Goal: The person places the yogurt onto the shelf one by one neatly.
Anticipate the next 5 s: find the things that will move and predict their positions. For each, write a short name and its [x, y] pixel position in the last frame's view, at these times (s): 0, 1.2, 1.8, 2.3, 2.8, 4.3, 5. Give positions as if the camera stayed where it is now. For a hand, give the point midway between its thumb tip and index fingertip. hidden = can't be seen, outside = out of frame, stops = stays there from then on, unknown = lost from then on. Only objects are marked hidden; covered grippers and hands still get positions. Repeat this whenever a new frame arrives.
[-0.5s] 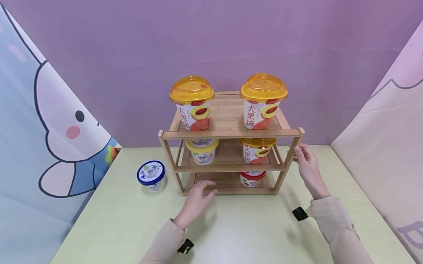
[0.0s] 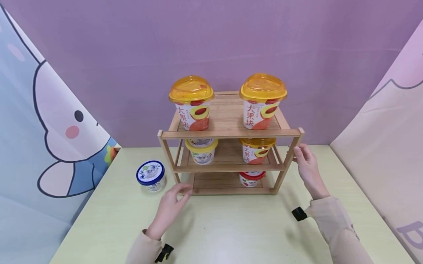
left hand: [190, 189] [153, 178] [154, 177] [157, 175] [154, 175] [151, 173] [150, 174]

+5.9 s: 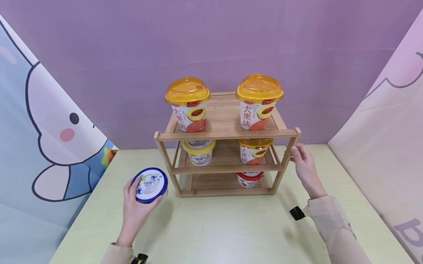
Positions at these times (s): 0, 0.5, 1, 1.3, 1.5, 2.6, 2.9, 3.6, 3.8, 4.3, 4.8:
white yogurt cup with blue lid: [149, 186] [166, 193] [186, 195] [194, 195] [197, 194] [203, 183] [204, 182] stops
left hand: [149, 187] [165, 196] [186, 197] [194, 196] [196, 195] [201, 177] [202, 172] stops

